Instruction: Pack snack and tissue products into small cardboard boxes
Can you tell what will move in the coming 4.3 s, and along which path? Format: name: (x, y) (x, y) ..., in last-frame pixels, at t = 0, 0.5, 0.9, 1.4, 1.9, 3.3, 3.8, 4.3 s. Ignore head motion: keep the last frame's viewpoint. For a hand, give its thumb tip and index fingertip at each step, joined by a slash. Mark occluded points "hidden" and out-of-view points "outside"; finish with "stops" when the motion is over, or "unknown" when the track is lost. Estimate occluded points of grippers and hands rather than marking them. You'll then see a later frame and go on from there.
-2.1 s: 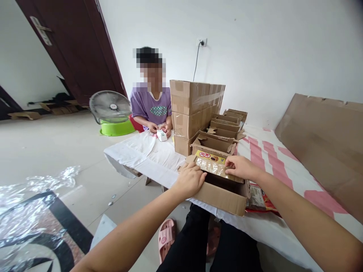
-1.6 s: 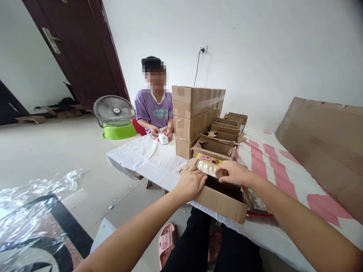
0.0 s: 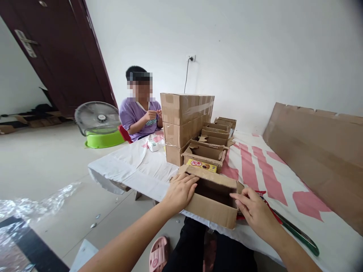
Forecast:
open empty cardboard box: (211, 198) (207, 189) (199, 184) (196, 185) (199, 185) (198, 180) stops
red snack packet: (258, 202) (258, 202) (258, 202) (254, 208) (250, 194) (219, 234) (191, 226) (185, 206)
left hand: (196, 184)/(200, 180) (199, 186)/(198, 165) (191, 171)/(192, 163) (185, 170)/(187, 161) (219, 180)/(223, 164) (197, 248)/(196, 202) (180, 231)/(182, 205) (177, 206)/(176, 186)
right hand: (237, 200)/(229, 196) (221, 206)/(226, 179) (212, 194)/(216, 180) (231, 214)/(234, 182) (257, 198)/(256, 189) (226, 217)/(223, 197) unknown

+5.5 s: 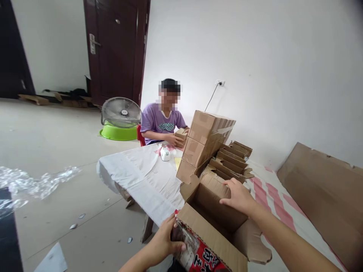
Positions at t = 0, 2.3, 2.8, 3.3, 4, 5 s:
open empty cardboard box: (218, 219) hidden (221, 206) (225, 200) (224, 202) (222, 200)
red snack packet: (196, 253) hidden (206, 231) (213, 226) (212, 228) (209, 227)
right hand: (222, 199)/(224, 186) (238, 162)/(243, 154) (254, 254)/(249, 233) (228, 241)/(240, 227) unknown

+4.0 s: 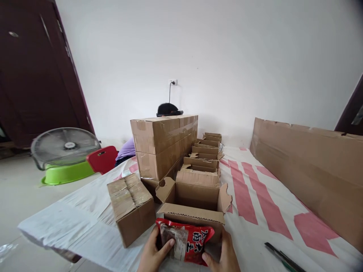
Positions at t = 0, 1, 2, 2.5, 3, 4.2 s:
open empty cardboard box: (194, 206) (193, 203) (196, 198) (198, 190) (195, 181) (198, 172)
red snack packet: (185, 242) (185, 241) (190, 229) (193, 219) (190, 203) (191, 189)
left hand: (172, 237)/(167, 224) (174, 241)/(169, 224) (179, 238)/(173, 214) (184, 224)/(172, 205) (177, 225)/(178, 210) (184, 221)/(182, 222)

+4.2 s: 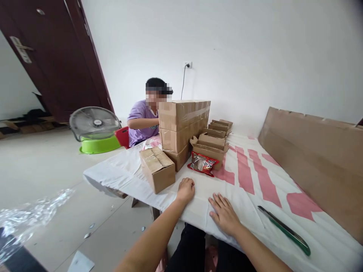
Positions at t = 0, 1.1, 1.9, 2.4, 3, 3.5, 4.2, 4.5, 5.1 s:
small taped cardboard box: (158, 168) (159, 171) (190, 186) (208, 195) (205, 198) stops
green utility knife: (285, 230) (285, 230) (285, 230) (265, 191) (207, 172) (230, 176) (225, 171) (227, 170) (217, 176)
left hand: (195, 184)/(194, 185) (152, 148)/(149, 145) (167, 182)/(169, 175) (177, 195)/(181, 177) stops
right hand: (210, 212)/(209, 199) (210, 211)/(209, 199) (248, 218)/(244, 212) (265, 196)/(264, 189) (202, 178)/(192, 176) (226, 182)/(213, 181) (224, 175)/(211, 175) (226, 174)/(211, 172) (212, 180)/(202, 179)

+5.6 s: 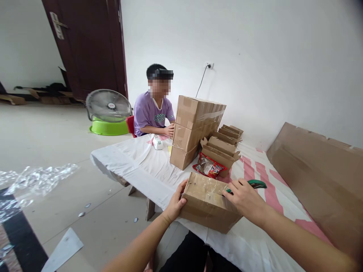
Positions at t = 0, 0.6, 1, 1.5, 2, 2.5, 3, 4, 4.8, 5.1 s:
green utility knife: (247, 186) (242, 185) (246, 181) (268, 224) (278, 242) stops
left hand: (184, 200)/(189, 180) (184, 199)/(189, 180) (184, 200)/(188, 180) (185, 196)/(186, 179) (195, 190)/(200, 190) (183, 188)/(196, 194) (189, 191)/(191, 201) stops
right hand: (233, 194)/(226, 193) (241, 187)/(222, 179) (231, 192)/(227, 195) (278, 229)/(261, 216) (256, 198)/(251, 194) (220, 209)/(214, 197) (221, 193)/(217, 191) (215, 194)/(210, 191) (212, 188)/(209, 190) (219, 191)/(217, 194)

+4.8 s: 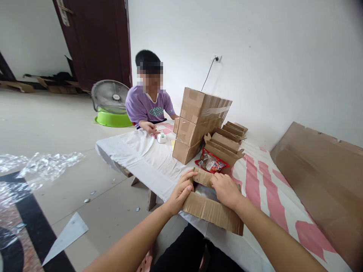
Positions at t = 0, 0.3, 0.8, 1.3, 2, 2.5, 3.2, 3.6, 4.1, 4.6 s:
right hand: (215, 184)/(211, 186) (222, 187)/(220, 191) (217, 190)/(214, 190) (215, 185)/(213, 186) (223, 187)/(220, 189) (224, 189)/(222, 194) outside (270, 219)/(271, 221) (208, 189)/(205, 186) (207, 184)/(205, 186)

